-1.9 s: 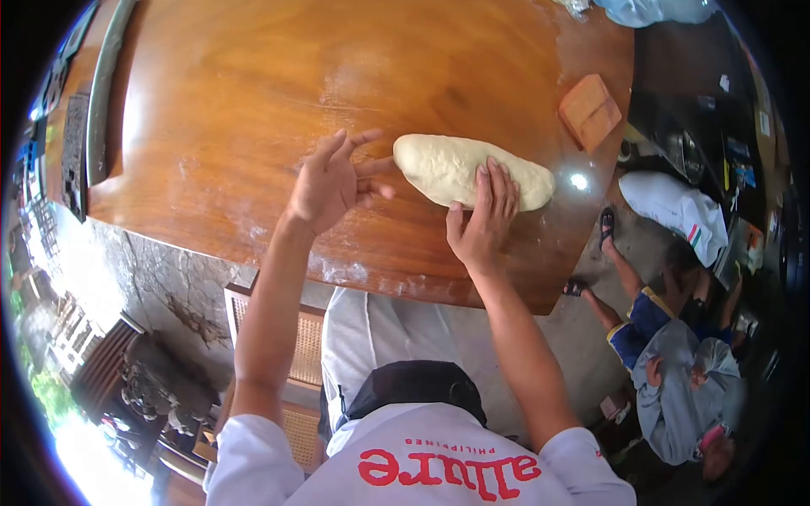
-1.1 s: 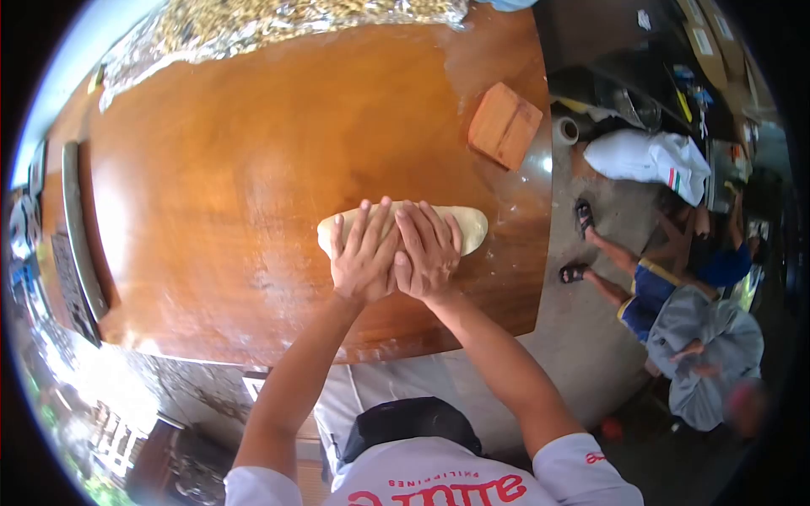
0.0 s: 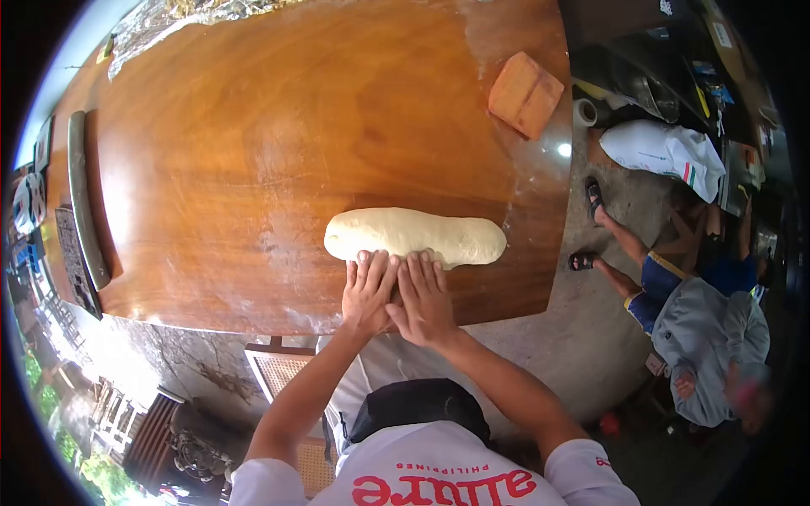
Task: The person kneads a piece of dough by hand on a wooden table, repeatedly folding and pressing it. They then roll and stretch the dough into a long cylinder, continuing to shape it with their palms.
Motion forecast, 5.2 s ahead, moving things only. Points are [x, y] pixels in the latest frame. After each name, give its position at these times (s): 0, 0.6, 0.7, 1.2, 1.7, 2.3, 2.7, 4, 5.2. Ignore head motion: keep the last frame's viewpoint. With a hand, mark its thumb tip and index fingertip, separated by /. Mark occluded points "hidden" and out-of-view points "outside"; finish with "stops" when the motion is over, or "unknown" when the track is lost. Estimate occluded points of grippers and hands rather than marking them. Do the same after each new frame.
pale bread dough: [414, 238] [411, 115] [411, 107] [408, 163] [411, 234] [395, 148] [396, 138] [406, 118] [402, 234]
left hand: [400, 290]/[394, 254] [408, 20]/outside [401, 6]/outside [397, 147]/[384, 101] [387, 292]/[373, 248] [386, 127]/[380, 82] [380, 97]/[384, 67] [401, 40]/[386, 15] [382, 274]/[370, 234]
right hand: [392, 303]/[403, 263] [429, 36]/[452, 22] [434, 33]/[460, 19] [395, 136]/[418, 101] [411, 286]/[420, 247] [400, 134]/[415, 89] [405, 97]/[427, 69] [433, 28]/[449, 11] [390, 267]/[410, 226]

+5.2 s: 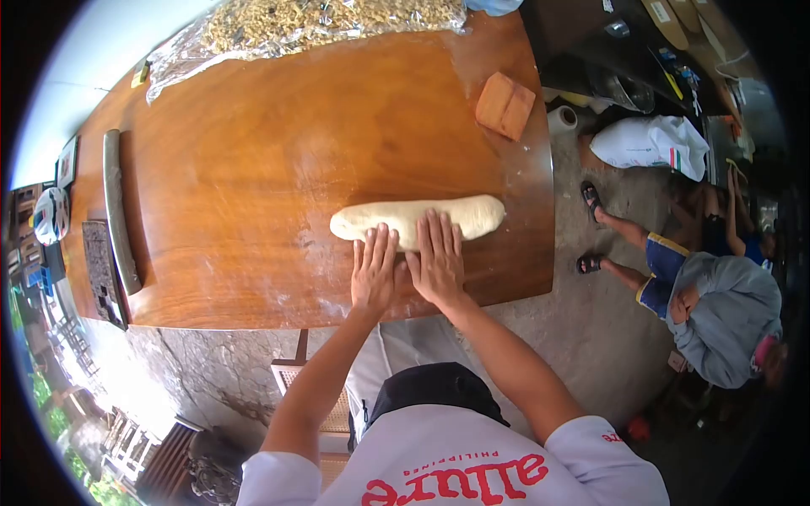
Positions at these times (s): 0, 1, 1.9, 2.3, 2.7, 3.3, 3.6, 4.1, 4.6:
pale bread dough: [418, 221] [408, 114] [408, 217] [410, 224] [397, 181] [398, 164] [406, 200] [421, 225] [435, 235]
left hand: [404, 261]/[391, 227] [390, 52]/[383, 35] [399, 265]/[384, 231] [382, 254]/[381, 275] [386, 146]/[393, 168] [390, 115]/[393, 141] [384, 193]/[387, 222] [371, 182]/[359, 195] [384, 255]/[378, 225]
right hand: [410, 250]/[424, 215] [419, 61]/[427, 46] [410, 252]/[413, 219] [417, 247]/[425, 261] [396, 150]/[401, 160] [401, 125]/[398, 141] [397, 201]/[400, 218] [468, 178]/[471, 182] [460, 252]/[475, 224]

